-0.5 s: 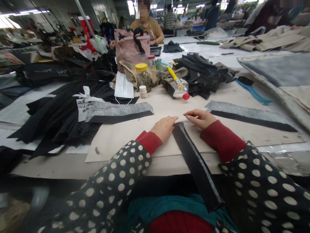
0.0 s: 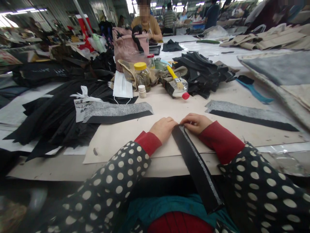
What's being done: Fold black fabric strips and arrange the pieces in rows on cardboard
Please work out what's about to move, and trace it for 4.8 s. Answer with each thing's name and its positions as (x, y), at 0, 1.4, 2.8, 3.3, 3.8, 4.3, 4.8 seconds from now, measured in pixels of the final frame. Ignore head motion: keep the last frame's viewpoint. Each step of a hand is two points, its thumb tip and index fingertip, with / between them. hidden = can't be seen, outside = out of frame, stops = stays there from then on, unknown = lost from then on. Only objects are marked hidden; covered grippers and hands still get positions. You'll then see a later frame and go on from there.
folded black fabric strip: (195, 167) (195, 165) (195, 163) (196, 166) (195, 163) (191, 152) (189, 124)
left hand: (173, 127)/(178, 126) (179, 123)/(180, 126) (180, 122)/(180, 123) (181, 121)/(180, 125) (181, 122)/(179, 125) (174, 114)/(171, 120) (156, 100)/(159, 104)
right hand: (186, 125)/(181, 126) (180, 129)/(181, 128) (182, 124)/(180, 127) (181, 125)/(183, 128) (180, 126)/(183, 128) (179, 127)/(180, 129) (213, 125)/(210, 126)

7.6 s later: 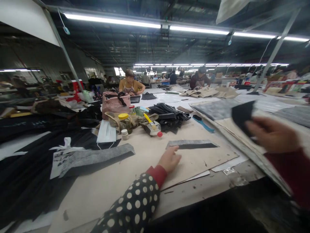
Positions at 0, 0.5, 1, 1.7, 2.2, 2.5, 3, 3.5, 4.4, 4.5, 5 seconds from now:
folded black fabric strip: (168, 116) (168, 116) (168, 116) (172, 112) (176, 108) (173, 114) (159, 155) (153, 187) (157, 188) (160, 187) (160, 185)
straight black strip with grey interfacing: (179, 155) (171, 164) stops
left hand: (180, 157)/(179, 147) (145, 155)/(139, 142) (142, 152)/(143, 144) (143, 153)/(146, 146) (144, 155)/(147, 150) (149, 154)/(149, 147) (135, 146)/(136, 147) (144, 150)/(146, 157) (152, 156)/(152, 163) stops

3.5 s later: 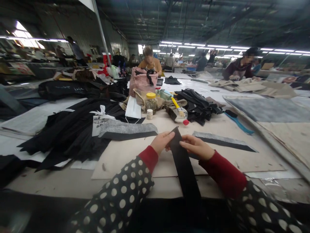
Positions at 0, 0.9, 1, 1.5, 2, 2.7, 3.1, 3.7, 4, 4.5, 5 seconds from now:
folded black fabric strip: (185, 170) (185, 176) (188, 177) (188, 175) (183, 175) (201, 119) (205, 67) hidden hidden hidden hidden
straight black strip with grey interfacing: (196, 153) (196, 153) (196, 153) (196, 153) (196, 153) (196, 153) (196, 153) (196, 153) (196, 152) (197, 157) (201, 165)
left hand: (176, 133)/(175, 140) (182, 140)/(179, 147) (183, 142)/(180, 149) (182, 141)/(179, 149) (178, 134)/(176, 141) (165, 129)/(165, 126) (173, 140)/(177, 136) (168, 136)/(171, 134) (154, 129)/(156, 126) (153, 136)/(154, 136) (152, 134)/(153, 135)
right hand: (180, 143)/(179, 141) (182, 139)/(183, 142) (183, 136)/(184, 143) (185, 135)/(186, 144) (182, 141)/(177, 138) (221, 121)/(216, 119) (215, 75)/(215, 73) (194, 118)/(194, 119) (180, 156)/(181, 157) (182, 161)/(178, 162) (167, 148)/(162, 146)

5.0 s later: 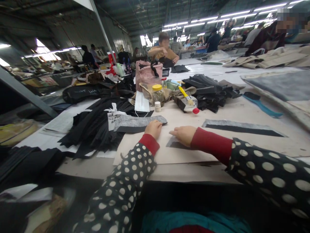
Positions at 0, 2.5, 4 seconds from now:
straight black strip with grey interfacing: (199, 145) (199, 145) (212, 143)
curved black strip with grey interfacing: (139, 124) (63, 154) (158, 142)
left hand: (160, 125)/(162, 126) (134, 154)/(137, 150) (146, 126)/(146, 118)
right hand: (176, 137)/(171, 135) (154, 133)/(147, 148) (243, 147)/(234, 139)

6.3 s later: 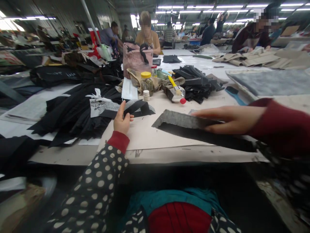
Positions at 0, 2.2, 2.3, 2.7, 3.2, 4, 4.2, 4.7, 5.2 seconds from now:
left hand: (130, 115)/(124, 101) (153, 125)/(153, 115) (153, 126)/(154, 116) (154, 126)/(154, 117) (154, 127)/(154, 119) (154, 127)/(156, 119) (154, 127)/(157, 119) (153, 129)/(156, 128) (208, 135)/(206, 136)

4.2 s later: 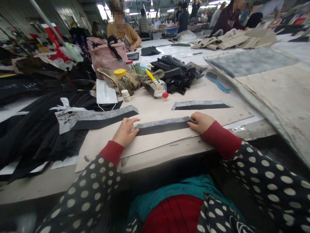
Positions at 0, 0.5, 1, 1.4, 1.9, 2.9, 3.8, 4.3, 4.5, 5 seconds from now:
left hand: (138, 129)/(140, 120) (137, 132)/(141, 130) (193, 126)/(192, 128) (192, 126)/(193, 126) (192, 126)/(192, 125) (190, 125)/(191, 121) (190, 124)/(190, 121) (190, 125)/(192, 123) (191, 126)/(196, 121) (190, 125)/(194, 121)
right hand: (189, 122)/(193, 123) (191, 124)/(187, 122) (200, 120)/(195, 115) (200, 123)/(196, 122) (200, 123)/(196, 122) (197, 123)/(196, 123) (199, 125)/(195, 125) (200, 128)/(194, 126) (200, 128)/(195, 126) (198, 121)/(190, 118)

